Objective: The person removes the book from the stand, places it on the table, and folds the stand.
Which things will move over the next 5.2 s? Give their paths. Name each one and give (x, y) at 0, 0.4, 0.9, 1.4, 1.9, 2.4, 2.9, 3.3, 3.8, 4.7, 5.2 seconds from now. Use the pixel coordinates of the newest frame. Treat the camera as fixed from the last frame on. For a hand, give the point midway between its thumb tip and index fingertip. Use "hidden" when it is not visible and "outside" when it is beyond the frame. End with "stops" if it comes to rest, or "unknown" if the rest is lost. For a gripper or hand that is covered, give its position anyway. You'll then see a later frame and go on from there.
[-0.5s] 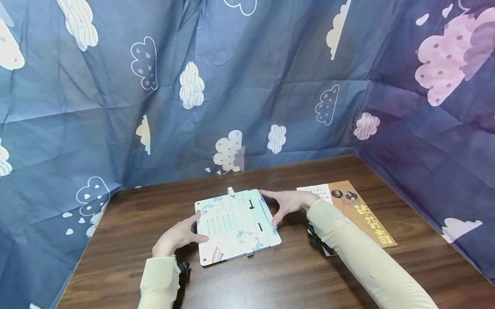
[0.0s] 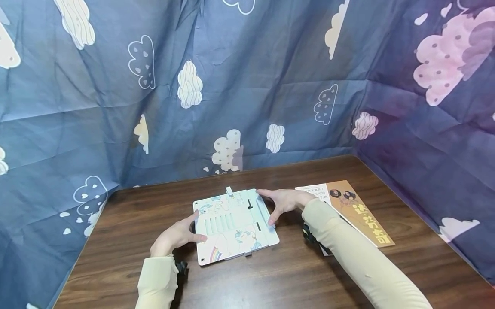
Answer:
right hand: (270, 206) (265, 211) (263, 213) (262, 214) (262, 214) (248, 201) (233, 198) (233, 199) (235, 201) (233, 199) (239, 213)

